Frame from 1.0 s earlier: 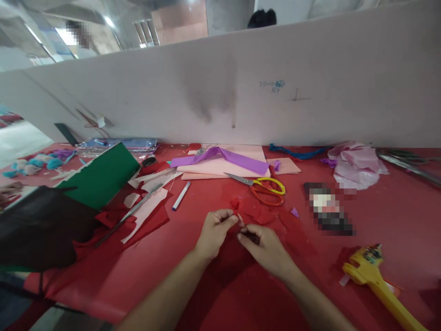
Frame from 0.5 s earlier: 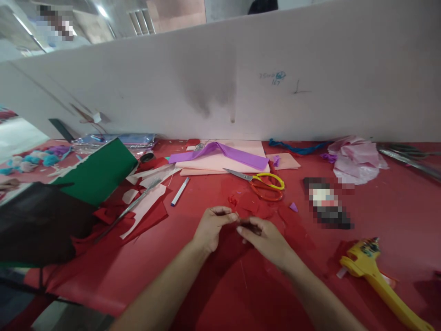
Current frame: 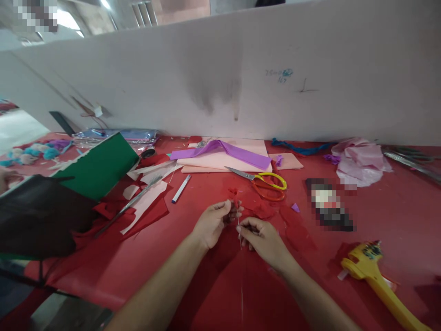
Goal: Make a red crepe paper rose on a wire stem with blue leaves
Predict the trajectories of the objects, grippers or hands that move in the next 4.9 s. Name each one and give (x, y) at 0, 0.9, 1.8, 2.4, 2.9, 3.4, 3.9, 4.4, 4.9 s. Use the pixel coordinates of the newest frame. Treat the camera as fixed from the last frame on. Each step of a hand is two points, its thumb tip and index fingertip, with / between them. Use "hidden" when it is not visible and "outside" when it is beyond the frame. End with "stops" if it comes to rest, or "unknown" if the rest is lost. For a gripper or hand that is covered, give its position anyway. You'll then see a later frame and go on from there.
red crepe paper rose on wire stem: (234, 195) (233, 196) (237, 206) (227, 189) (229, 186) (217, 191) stops
yellow hot glue gun: (365, 265) (365, 265) (395, 272) (371, 266) (319, 225) (283, 195) (314, 201) (301, 209) (278, 217)
red crepe paper petal: hidden hidden hidden hidden hidden hidden (259, 206) (261, 226) (251, 238)
left hand: (233, 202)/(237, 206) (237, 210)/(235, 210) (236, 209)/(232, 209) (227, 200)/(222, 201) (228, 200)/(224, 201) (210, 195)/(208, 188) (252, 203)/(255, 205) (260, 216)/(249, 218) (259, 247)/(253, 243)
right hand: (238, 227)/(239, 233) (236, 234)/(233, 237) (386, 290)/(387, 288) (368, 279)/(371, 275) unknown

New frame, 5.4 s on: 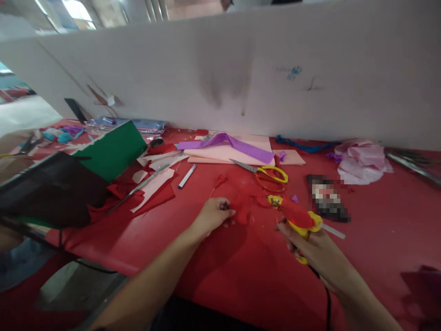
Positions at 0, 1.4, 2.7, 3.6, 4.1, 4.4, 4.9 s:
yellow hot glue gun: (298, 220) (263, 244) (274, 243) (344, 258) (358, 255) stops
red crepe paper petal: (238, 211) (241, 218) (242, 216) (245, 210) (249, 214) (247, 214) (256, 207)
left hand: (236, 212)/(233, 213) (234, 219)/(233, 220) (233, 219)/(233, 220) (239, 214)/(235, 215) (243, 220)/(237, 216) (245, 224)/(239, 220) (225, 192)/(224, 193)
right hand: (281, 224)/(283, 237) (252, 251)/(265, 285) (261, 246)/(271, 275) (342, 270)/(349, 267) (304, 231)/(299, 219) (247, 201)/(241, 208) (255, 199)/(254, 200)

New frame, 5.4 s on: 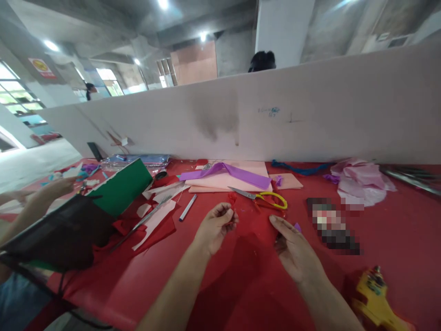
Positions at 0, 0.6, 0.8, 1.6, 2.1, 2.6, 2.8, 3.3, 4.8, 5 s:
red crepe paper rose on wire stem: (232, 199) (246, 211) (248, 212) (259, 219) (260, 220) (260, 219) (260, 219) (259, 217) (263, 217) (264, 219)
left hand: (233, 211)/(230, 211) (249, 226)/(243, 223) (249, 226)/(244, 222) (256, 235)/(253, 230) (256, 235)/(253, 232) (256, 232)/(253, 230) (257, 232)/(253, 230) (256, 230)/(252, 229) stops
right hand: (270, 218)/(272, 217) (279, 218)/(283, 216) (278, 217)/(283, 215) (276, 217)/(280, 216) (275, 218)/(278, 216) (274, 218)/(277, 216) (275, 218)/(277, 217) (277, 218)/(274, 221) (270, 222)/(272, 229) (269, 223)/(271, 228)

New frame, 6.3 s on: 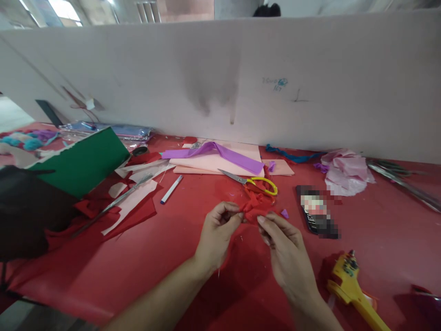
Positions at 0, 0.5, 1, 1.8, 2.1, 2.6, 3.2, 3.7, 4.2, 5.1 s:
red crepe paper rose on wire stem: (254, 203) (256, 206) (254, 207) (260, 216) (263, 215) (265, 215) (264, 215) (271, 220) (270, 220) (265, 215)
red crepe paper petal: (256, 212) (256, 215) (256, 216) (264, 225) (266, 226) (268, 225) (266, 225) (266, 230) (265, 230) (263, 226)
left hand: (245, 215)/(240, 212) (244, 218)/(242, 217) (244, 216)/(239, 215) (251, 223)/(245, 222) (249, 225)/(246, 223) (251, 229)/(251, 219) (245, 228)/(248, 226) (247, 225)/(245, 222) (250, 227)/(250, 218) (249, 221)/(249, 218)
right hand: (258, 219)/(260, 221) (259, 224)/(259, 223) (256, 227)/(249, 222) (253, 230)/(258, 211) (253, 230)/(259, 218) (255, 232)/(261, 223) (255, 228)/(260, 215) (254, 233)/(260, 220) (253, 233)/(259, 222) (265, 228)/(270, 214)

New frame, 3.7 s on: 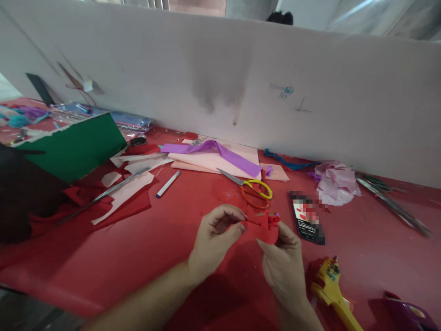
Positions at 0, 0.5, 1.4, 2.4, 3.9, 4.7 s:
red crepe paper rose on wire stem: (268, 222) (267, 223) (263, 217) (271, 217) (260, 213) (247, 208)
red crepe paper petal: (263, 232) (262, 232) (260, 228) (268, 224) hidden hidden
left hand: (245, 225)/(243, 222) (248, 228)/(248, 218) (246, 222)/(246, 218) (257, 227)/(257, 220) (253, 220)/(250, 213) (249, 216)/(248, 208)
right hand: (250, 234)/(257, 221) (250, 234)/(256, 223) (262, 230)/(267, 217) (260, 226)/(269, 214) (264, 219)/(264, 217) (251, 225)/(251, 220)

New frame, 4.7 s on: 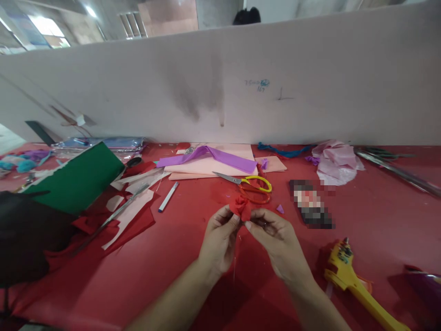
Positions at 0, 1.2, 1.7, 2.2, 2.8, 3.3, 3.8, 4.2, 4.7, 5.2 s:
left hand: (243, 215)/(242, 208) (245, 217)/(248, 215) (242, 217)/(244, 220) (246, 218)/(246, 218) (245, 218)/(244, 217) (245, 219)/(243, 215) (247, 223)/(245, 220) (248, 220)/(246, 211) (231, 204)/(237, 212) (230, 210)/(231, 211)

